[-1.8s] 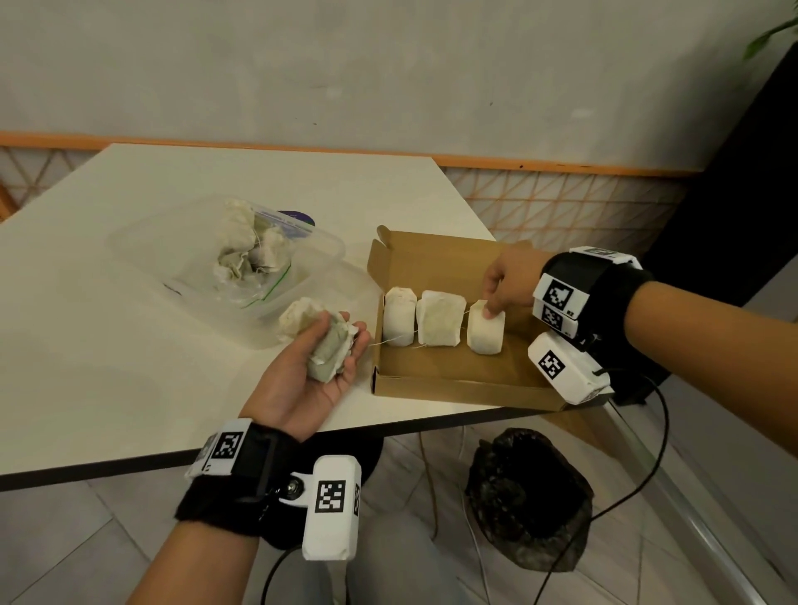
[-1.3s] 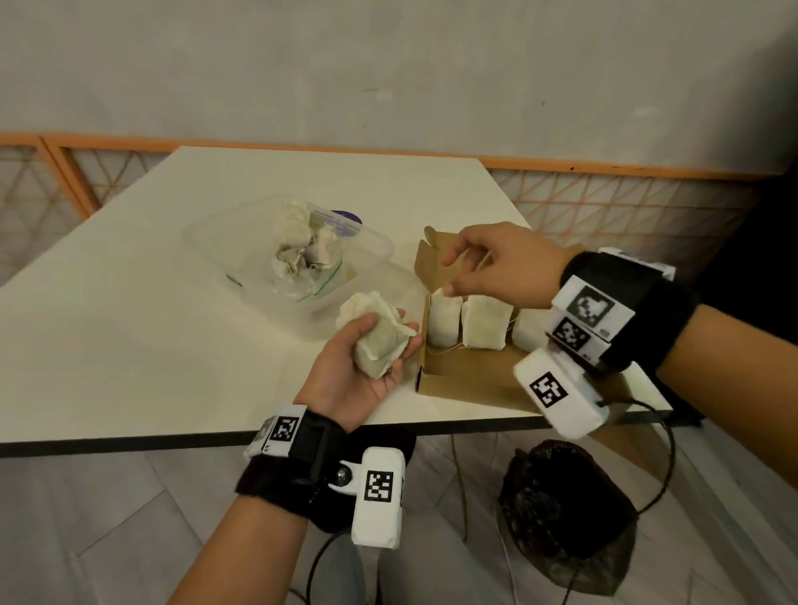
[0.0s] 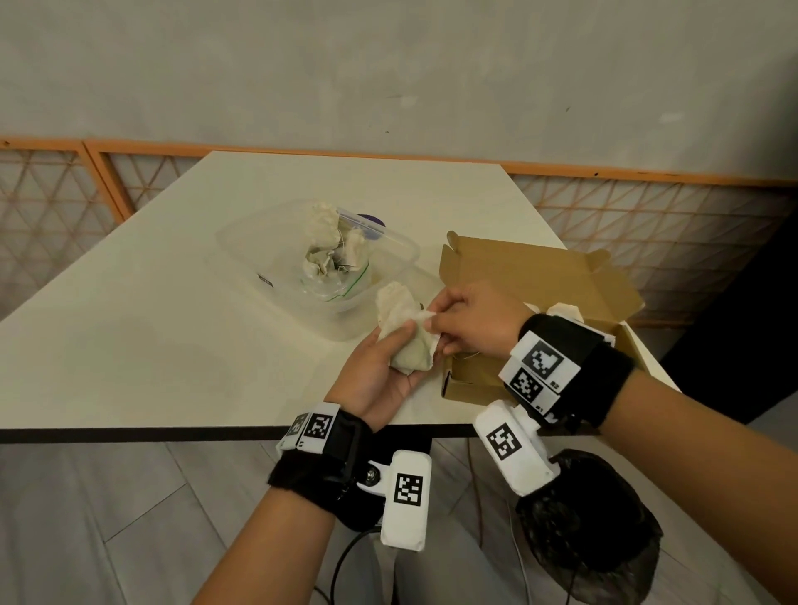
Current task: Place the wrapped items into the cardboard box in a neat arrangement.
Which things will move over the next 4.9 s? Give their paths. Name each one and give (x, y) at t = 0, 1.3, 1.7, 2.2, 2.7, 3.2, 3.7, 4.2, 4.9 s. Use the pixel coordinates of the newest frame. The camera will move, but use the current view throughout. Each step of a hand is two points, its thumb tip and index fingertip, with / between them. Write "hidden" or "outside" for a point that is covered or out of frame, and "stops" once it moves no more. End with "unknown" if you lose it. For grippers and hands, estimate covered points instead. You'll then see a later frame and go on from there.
wide white tea bag: (416, 337) (425, 308) (523, 299) (521, 328) (517, 329) (510, 330) stops
wide white tea bag: hidden hidden hidden hidden (413, 336) (422, 319) (436, 314) (457, 262) (519, 349)
left hand: (410, 319)/(427, 309) (388, 308)/(423, 308) (388, 310)/(418, 308) (393, 310)/(422, 309) (392, 311)/(426, 312) (385, 298)/(438, 303) (420, 328)/(421, 313) (394, 311)/(421, 312) (395, 314)/(417, 311)
right hand: (427, 323)/(425, 319) (426, 270)/(436, 282) (505, 276)/(517, 281) (500, 303)/(506, 304) (411, 336)/(433, 326) (432, 317)/(439, 303) (427, 292)/(425, 271) (454, 257)/(457, 253) (526, 335)/(521, 332)

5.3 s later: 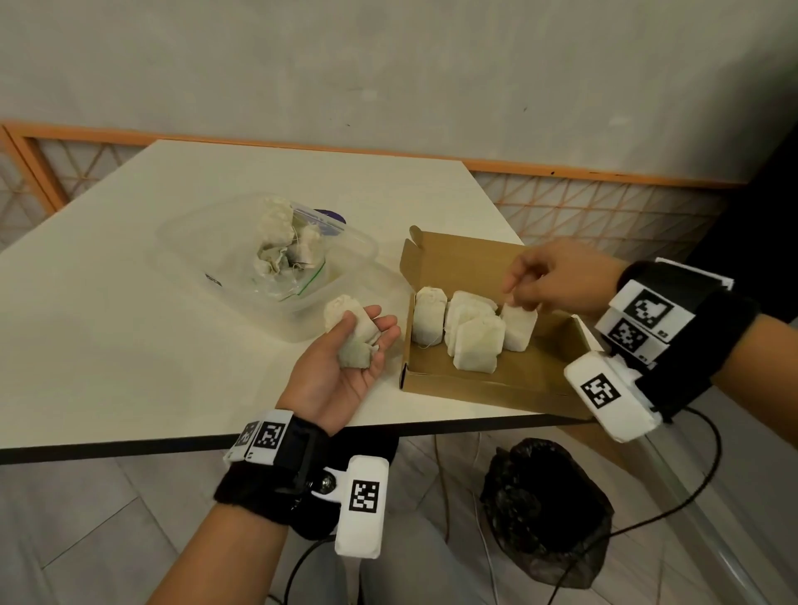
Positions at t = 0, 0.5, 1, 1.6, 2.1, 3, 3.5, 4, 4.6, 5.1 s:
wide white tea bag: (479, 343) (458, 334) (459, 335) (461, 345) (461, 345) (461, 345) (477, 340) (475, 329) (468, 337) (455, 332)
handful of tea bags: (352, 331) (353, 331) (351, 331) (350, 333) (352, 332) (352, 332) (360, 334) (361, 333) (361, 334) (321, 332)
left hand: (353, 312)/(378, 310) (356, 313)/(379, 309) (353, 313)/(378, 308) (353, 313)/(378, 309) (355, 313)/(380, 309) (356, 313)/(380, 310) (365, 316)/(392, 317) (368, 316)/(393, 317) (367, 316)/(392, 318) (323, 313)/(348, 312)
right hand: (505, 300)/(501, 295) (497, 374)/(473, 359) (471, 344)/(452, 331) (456, 347)/(426, 330) (464, 350)/(424, 328) (502, 359)/(482, 348) (480, 330)/(489, 345) (484, 329)/(488, 336) (477, 335)/(485, 349) (474, 303)/(478, 305)

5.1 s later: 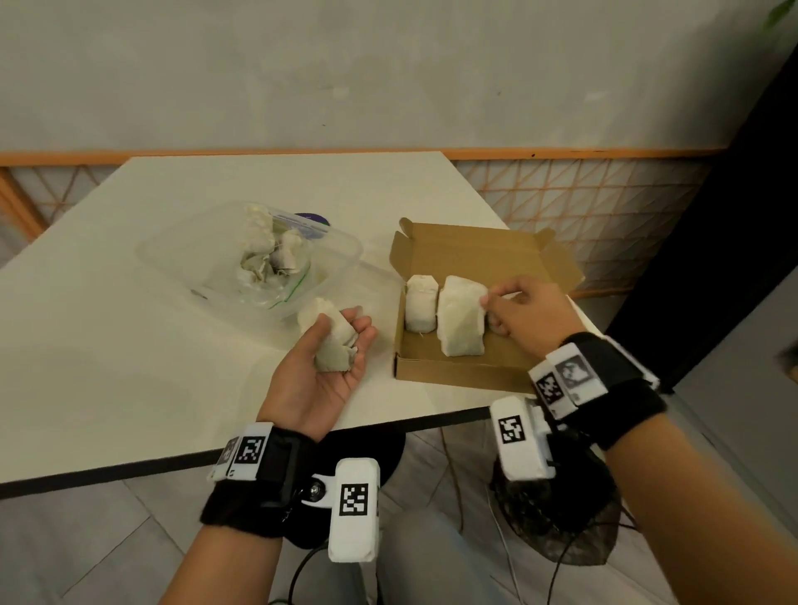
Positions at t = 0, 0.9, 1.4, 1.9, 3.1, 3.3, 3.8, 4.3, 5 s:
wide white tea bag: (463, 327) (477, 337) stops
white tea bag: hidden (384, 290) (436, 303) (456, 291) (519, 288) (501, 293) (465, 279) (462, 278) (464, 285)
handful of tea bags: (328, 334) (315, 340) (392, 309) (422, 313) (434, 283) (447, 283) (433, 316) (439, 318) hidden
left hand: (329, 316)/(354, 313) (316, 326)/(330, 318) (408, 298)/(413, 302) (448, 293)/(463, 296) (438, 284)/(439, 281) (454, 281)/(458, 280) (450, 282)/(465, 283) (447, 283)/(467, 280) (402, 298)/(404, 300)
right hand: (480, 296)/(484, 298) (376, 275)/(370, 277) (437, 300)/(431, 228) (452, 282)/(463, 249) (518, 279)/(514, 267) (506, 278)/(502, 269) (460, 262)/(468, 260) (458, 245)/(461, 256) (455, 276)/(457, 271)

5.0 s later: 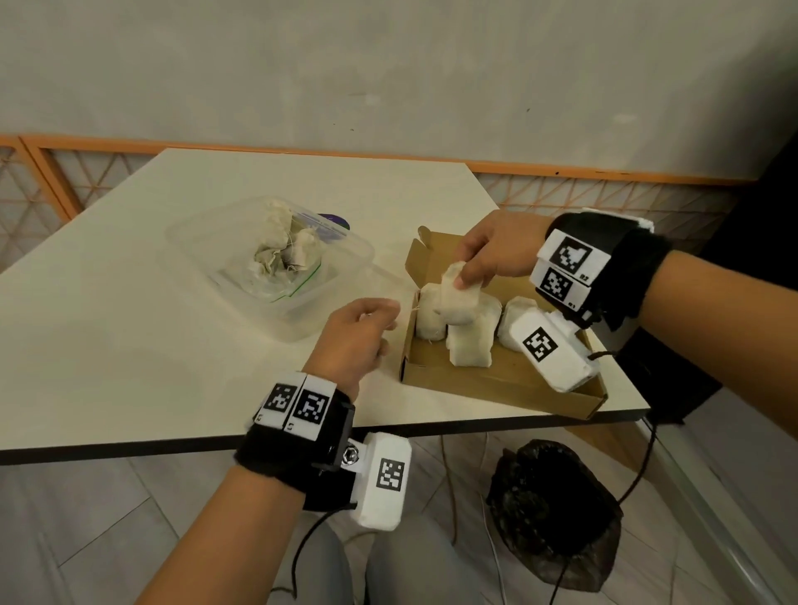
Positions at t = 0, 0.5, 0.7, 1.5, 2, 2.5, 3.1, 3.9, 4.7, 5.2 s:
white tea bag: (459, 293) (436, 334) (436, 330) (474, 273) (444, 341) (437, 334) (433, 329) (434, 335) (435, 336) (437, 342)
left hand: (398, 303)/(400, 305) (413, 339)/(404, 326) (405, 329)/(399, 314) (540, 355)/(555, 350) (421, 344)/(408, 309) (422, 353)/(413, 322) (419, 356)/(415, 339) (399, 337)/(402, 323) (387, 342)/(403, 326) (390, 344)/(405, 327)
right hand: (451, 284)/(453, 279) (434, 326)/(433, 316) (436, 321)/(434, 311) (474, 260)/(471, 249) (445, 334)/(440, 324) (436, 325)/(427, 314) (439, 320)/(434, 313) (434, 341)/(424, 312) (438, 314)/(448, 322) (455, 350)/(468, 369)

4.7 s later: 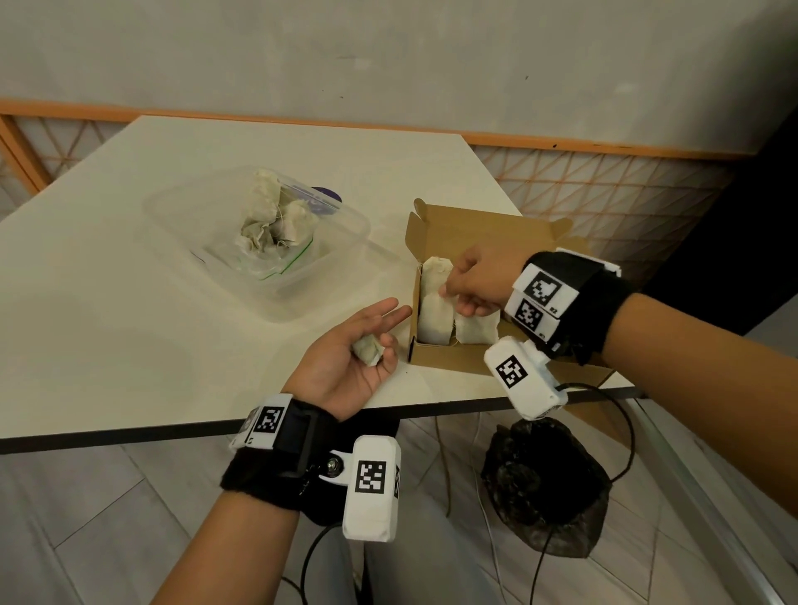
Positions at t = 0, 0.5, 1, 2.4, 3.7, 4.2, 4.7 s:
handful of tea bags: (368, 349) (369, 350) (370, 350) (370, 351) (189, 216) (232, 236) (274, 255)
clear plastic container: (256, 241) (256, 241) (256, 241) hidden (258, 235) (278, 289) (278, 289)
left hand: (386, 321)/(401, 304) (389, 323)/(404, 305) (387, 323)/(404, 304) (381, 321)/(396, 305) (182, 208)/(176, 181) (252, 219)/(250, 207) (311, 254)/(287, 231)
right hand: (438, 291)/(449, 300) (456, 329)/(470, 348) (446, 313)/(453, 316) (479, 264)/(470, 276) (268, 295)/(264, 265) (376, 302)/(389, 307) (337, 264)/(345, 219)

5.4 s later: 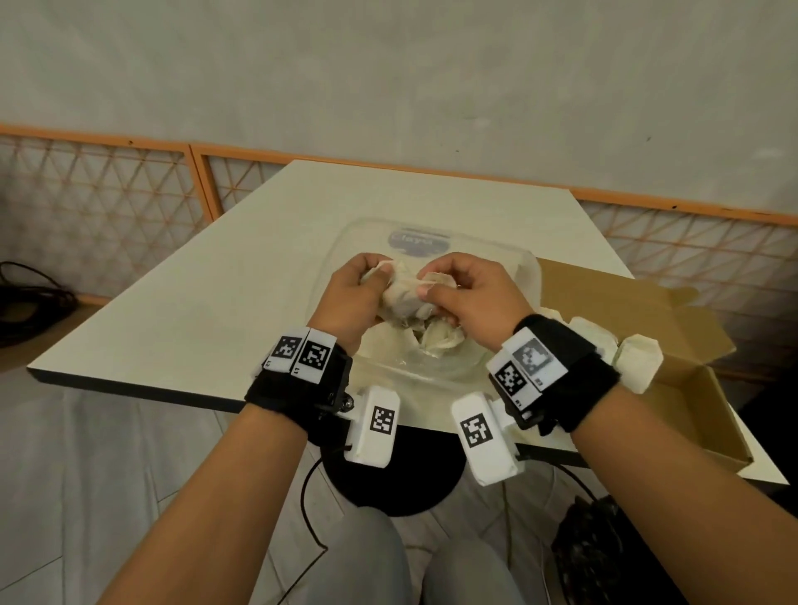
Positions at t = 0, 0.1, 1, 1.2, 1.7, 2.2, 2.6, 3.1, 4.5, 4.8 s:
handful of tea bags: (404, 293) (403, 289) (375, 250) (371, 248) (421, 254) (428, 275) (502, 293) (529, 292) (544, 323) (498, 331)
left hand: (386, 263)/(394, 270) (391, 255)/(398, 265) (378, 248)/(381, 236) (376, 245)/(376, 232) (424, 198)/(445, 230) (432, 253)/(446, 252) (510, 264)/(528, 263) (529, 267)/(548, 262) (562, 322)/(562, 321) (505, 322)/(502, 321)
right hand: (420, 289)/(420, 278) (416, 283)/(415, 274) (430, 303)/(402, 260) (426, 303)/(414, 298) (431, 243)/(427, 230) (532, 347)/(519, 322) (478, 326)/(466, 298) (613, 362)/(593, 366) (610, 299)/(600, 285) (563, 426)/(552, 405)

